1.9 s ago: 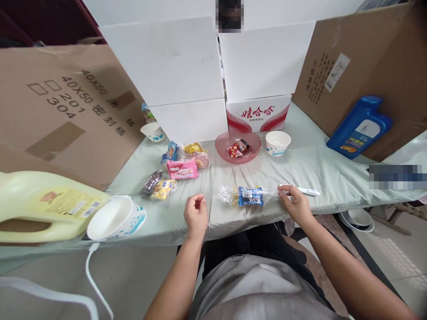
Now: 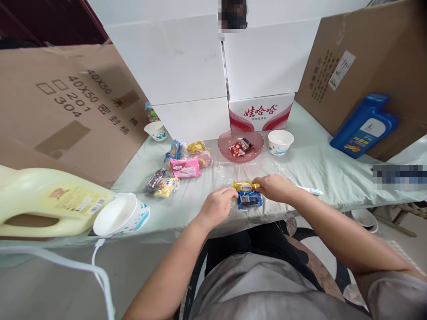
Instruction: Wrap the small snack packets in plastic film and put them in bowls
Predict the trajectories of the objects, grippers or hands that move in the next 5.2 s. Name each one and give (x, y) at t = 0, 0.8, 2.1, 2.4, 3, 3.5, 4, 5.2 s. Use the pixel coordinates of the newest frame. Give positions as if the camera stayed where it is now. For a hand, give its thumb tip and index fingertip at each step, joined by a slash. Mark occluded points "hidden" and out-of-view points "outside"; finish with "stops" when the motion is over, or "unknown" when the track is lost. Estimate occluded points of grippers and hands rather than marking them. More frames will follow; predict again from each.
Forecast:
blue and yellow snack packets: (248, 194) (243, 200) (247, 147) stops
left hand: (228, 198)/(240, 197) (242, 209)/(242, 189) (215, 213)/(218, 207) (216, 226)/(222, 217) (217, 211)/(217, 217) (220, 182)/(218, 179) (220, 181)/(217, 180) (236, 189)/(230, 175)
right hand: (257, 188)/(252, 185) (258, 186)/(255, 177) (258, 186)/(255, 177) (273, 176)/(268, 171) (288, 208)/(282, 210) (278, 181)/(278, 175) (278, 182)/(280, 175) (257, 191)/(257, 178)

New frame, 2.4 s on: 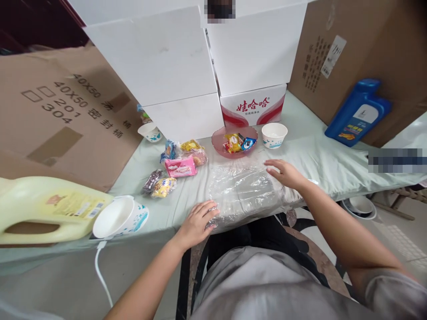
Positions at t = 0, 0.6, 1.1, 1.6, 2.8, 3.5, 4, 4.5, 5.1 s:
clear plastic film sheet: (243, 194) (246, 193) (244, 186) (245, 187) (242, 187) (236, 187) (243, 188) (245, 196) (244, 187)
left hand: (214, 223)/(219, 213) (212, 208)/(213, 213) (216, 179)/(214, 177) (216, 179)/(213, 178) (232, 185)/(225, 172) (211, 175)/(212, 174) (239, 200)/(238, 182) (214, 217)/(220, 214) (213, 187)/(215, 185)
right hand: (267, 170)/(262, 165) (282, 201)/(277, 202) (273, 175)/(273, 169) (273, 175)/(275, 168) (252, 186)/(252, 173) (253, 186)/(253, 173) (256, 187)/(256, 173) (281, 206)/(275, 204) (273, 177)/(272, 178)

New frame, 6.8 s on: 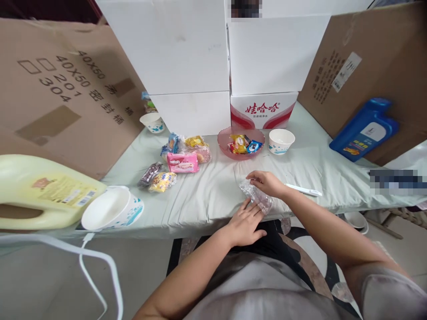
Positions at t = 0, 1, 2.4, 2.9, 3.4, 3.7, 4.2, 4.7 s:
clear plastic film sheet: (256, 196) (259, 194) (245, 193) (247, 194) (251, 180) (277, 138) hidden hidden
pink snack packet: (182, 162) (182, 162) (182, 162) (182, 162) (182, 162) (182, 162) (182, 162) (191, 164)
clear plastic film sheet: (182, 162) (182, 162) (182, 162) (182, 162) (182, 162) (182, 162) (182, 162) (191, 164)
left hand: (267, 233)/(270, 209) (258, 207)/(247, 186) (233, 199)/(244, 199) (237, 199)/(243, 201) (232, 196)/(240, 192) (233, 195)/(240, 196) (232, 192)/(238, 189) (185, 165)/(187, 159)
right hand: (252, 181)/(246, 179) (253, 173)/(261, 171) (248, 188)/(247, 187) (251, 184)/(253, 183) (255, 184)/(251, 186) (282, 137)/(279, 137) (283, 186)/(284, 181) (283, 185)/(284, 182)

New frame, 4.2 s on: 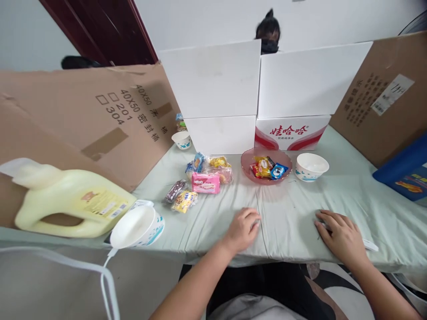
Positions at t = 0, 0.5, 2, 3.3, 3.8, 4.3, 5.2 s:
pink snack packet: (206, 183) (214, 186) (274, 231) (270, 238) (270, 232) (271, 234) (255, 184)
clear plastic film sheet: (206, 183) (214, 186) (275, 229) (272, 234) (270, 228) (278, 235) (278, 229)
left hand: (255, 223)/(262, 221) (208, 187)/(211, 180) (263, 231)/(265, 225) (243, 213)/(244, 207) (269, 251)/(262, 221) (269, 249)/(268, 222) (271, 257)/(269, 231)
right hand: (317, 222)/(317, 215) (316, 222)/(317, 217) (292, 237)/(292, 214) (310, 245)/(299, 239) (293, 248)/(290, 250) (273, 252)/(267, 219) unknown

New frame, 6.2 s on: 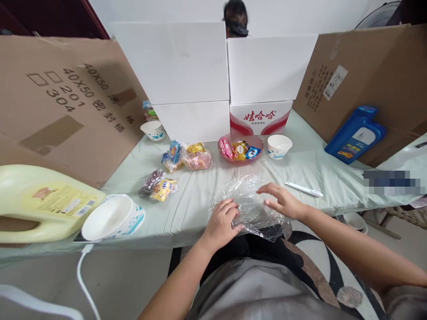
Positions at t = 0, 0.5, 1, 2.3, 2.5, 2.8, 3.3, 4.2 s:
clear plastic film sheet: (252, 206) (252, 204) (240, 202) (234, 204) (237, 207) (241, 208) (238, 201) (252, 208)
left hand: (241, 225)/(240, 218) (227, 220)/(227, 219) (212, 203)/(211, 200) (217, 216)/(210, 196) (212, 230)/(210, 207) (205, 222)/(211, 220) (205, 201)/(202, 195) (257, 222)/(262, 208)
right hand: (261, 203)/(254, 194) (288, 221)/(276, 219) (265, 185)/(263, 186) (252, 210)/(253, 187) (266, 223)/(262, 199) (281, 213)/(276, 213) (268, 191)/(268, 191) (284, 221)/(274, 216)

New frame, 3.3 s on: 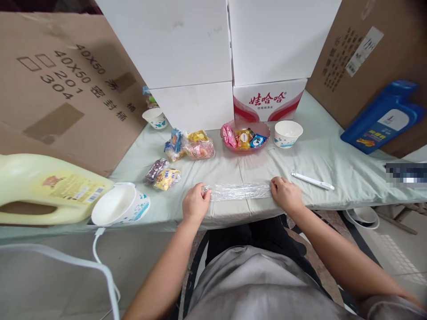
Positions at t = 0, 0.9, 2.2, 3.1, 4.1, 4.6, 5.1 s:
clear plastic film sheet: (240, 191) (255, 199) (254, 184) (249, 175) (251, 172) (271, 147) hidden
left hand: (207, 191)/(204, 185) (259, 214)/(265, 200) (268, 219)/(269, 195) (252, 172)/(247, 168) (253, 175)/(246, 166) (248, 170)/(244, 167) (252, 175)/(249, 174)
right hand: (273, 182)/(273, 182) (288, 214)/(278, 208) (251, 175)/(251, 174) (251, 174)/(252, 168) (260, 165)/(255, 159) (272, 148)/(274, 147) (297, 150)/(297, 149)

